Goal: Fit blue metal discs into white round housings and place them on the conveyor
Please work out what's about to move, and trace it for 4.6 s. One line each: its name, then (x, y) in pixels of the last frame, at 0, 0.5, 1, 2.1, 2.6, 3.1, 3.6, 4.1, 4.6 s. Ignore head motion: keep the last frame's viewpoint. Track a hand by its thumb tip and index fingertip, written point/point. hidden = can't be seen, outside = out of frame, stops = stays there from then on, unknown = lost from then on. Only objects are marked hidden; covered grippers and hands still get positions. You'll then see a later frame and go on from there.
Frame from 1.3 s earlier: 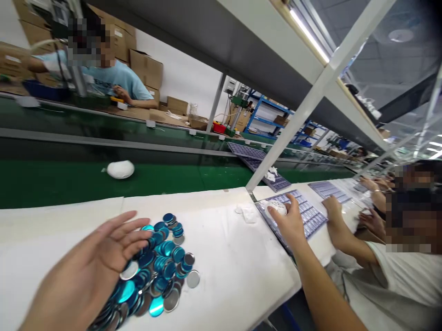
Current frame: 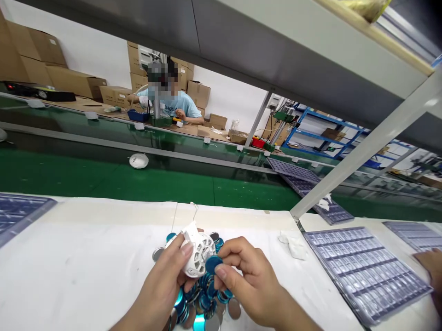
white round housing: (198, 253) (200, 257) (203, 264) (196, 271) (203, 266) (203, 260) (198, 266) (205, 275) (203, 281)
blue metal disc: (213, 265) (211, 266) (205, 273) (199, 283) (203, 273) (212, 262) hidden hidden hidden
left hand: (194, 240)/(201, 238) (196, 246)/(200, 239) (201, 265)/(199, 241) (203, 270)/(203, 248) (210, 273)/(207, 254) (218, 261)/(206, 240) (216, 275)/(209, 244) (216, 272)/(226, 269) (216, 288)/(220, 271)
right hand: (216, 270)/(216, 265) (213, 267)/(211, 265) (207, 270)/(204, 243) (193, 306)/(192, 249) (213, 269)/(193, 248) (216, 245)/(201, 241) (218, 252)/(207, 243) (225, 252)/(221, 262) (225, 272)/(224, 286)

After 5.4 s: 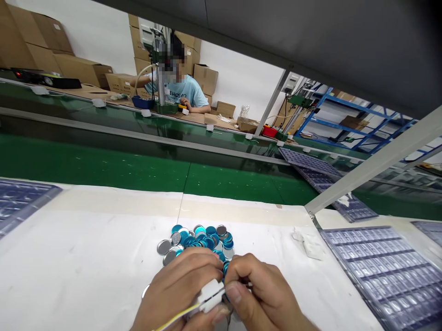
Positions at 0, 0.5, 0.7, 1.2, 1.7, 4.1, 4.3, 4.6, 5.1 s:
white round housing: (209, 298) (209, 304) (210, 301) (208, 309) (215, 323) (197, 168) stops
white round housing: hidden hidden hidden hidden hidden (401, 233) (376, 231) (225, 271) (205, 266)
left hand: (215, 301)/(231, 280) (221, 305)/(232, 280) (221, 298)/(240, 289) (189, 275)/(215, 273) (193, 281)/(214, 284) unknown
right hand: (226, 289)/(232, 303) outside/(200, 253) outside/(199, 257) (214, 292)/(206, 243) (223, 282)/(204, 282) (407, 225)/(419, 229) (363, 225)/(397, 219) (221, 306)/(244, 232) (247, 268)/(241, 278)

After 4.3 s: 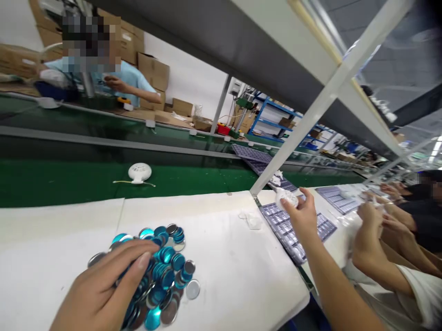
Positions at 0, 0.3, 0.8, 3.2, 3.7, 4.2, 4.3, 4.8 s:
white round housing: (287, 200) (161, 264) (137, 267) hidden (132, 289) (140, 278) (133, 281) (148, 280)
blue metal disc: hidden hidden (191, 257) (161, 269) (136, 300) (142, 286) (130, 293) (151, 289)
small white cloth: (251, 220) (251, 220) (251, 220) (251, 220) (251, 220) (251, 220) (251, 220) (226, 236)
left hand: (149, 259)/(154, 253) (146, 248)/(169, 252) (123, 242)/(147, 266) unknown
right hand: (280, 197)/(297, 188) (157, 298)/(182, 224) (195, 256)/(191, 268) (162, 260)/(169, 255) (138, 315)/(134, 253) (135, 297)/(136, 252) (172, 260)/(167, 240) (231, 239)/(230, 238)

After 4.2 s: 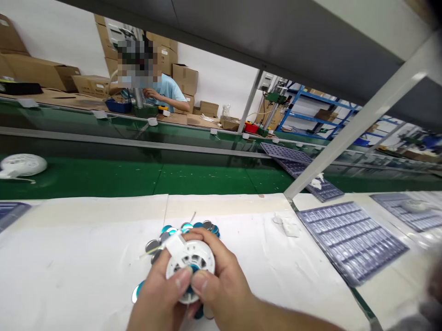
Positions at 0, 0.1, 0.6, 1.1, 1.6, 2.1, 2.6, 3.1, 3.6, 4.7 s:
white round housing: (191, 268) (185, 268) (195, 274) (193, 289) (192, 304) (194, 314) (200, 296) (189, 305) (194, 265) (203, 153)
blue metal disc: (193, 275) (183, 278) (199, 280) (198, 301) (206, 316) (207, 330) (205, 313) (200, 287) (196, 267) (201, 178)
small white cloth: (287, 225) (287, 225) (262, 239) (213, 237) (201, 264) (214, 276) (250, 247) hidden hidden hidden
right hand: (191, 284)/(183, 243) (215, 256)/(207, 235) (269, 243)/(266, 242) (220, 243)/(221, 252) (198, 289)/(215, 286) (201, 306)/(228, 296) (259, 244)/(251, 237) (224, 317)/(222, 243) (206, 268)/(203, 235) (209, 270)/(205, 254)

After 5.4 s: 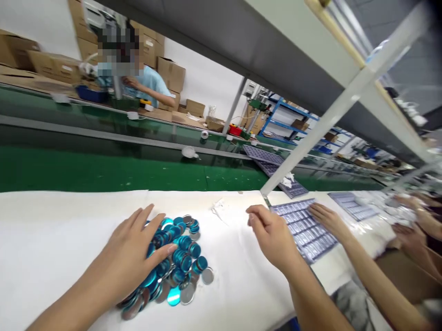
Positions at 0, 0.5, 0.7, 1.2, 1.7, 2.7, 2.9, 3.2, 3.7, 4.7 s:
white round housing: hidden (317, 205) (318, 204) (225, 216) (151, 228) (171, 235) (176, 236) (177, 238) (176, 241) (149, 221)
blue metal disc: hidden hidden hidden hidden hidden (192, 231) (179, 244) (178, 244) (182, 244) (145, 214)
right hand: (251, 216)/(246, 215) (319, 208)/(325, 207) (318, 201)/(324, 202) (225, 225)/(239, 185) (190, 226)/(182, 225) (197, 231)/(191, 224) (187, 246)/(179, 241) (185, 243)/(174, 241) (185, 242)/(191, 218) (207, 204)/(204, 215)

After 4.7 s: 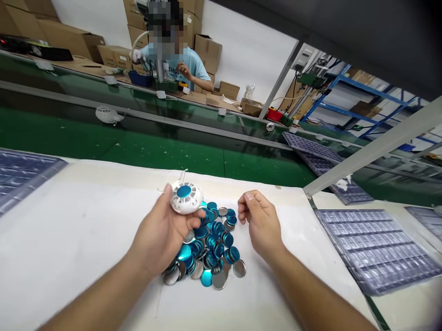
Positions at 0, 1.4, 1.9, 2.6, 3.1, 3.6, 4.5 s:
white round housing: (186, 198) (190, 117) stops
white round housing: hidden hidden (393, 215) (202, 222) (195, 212) (199, 216) (208, 224)
blue metal disc: hidden hidden hidden hidden (226, 202) (216, 231) (214, 228)
right hand: (245, 192)/(239, 203) (246, 189)/(243, 196) (386, 207)/(398, 210) (201, 237)/(221, 179) (230, 201)/(224, 211) (219, 233)/(215, 230) (216, 229)/(222, 215)

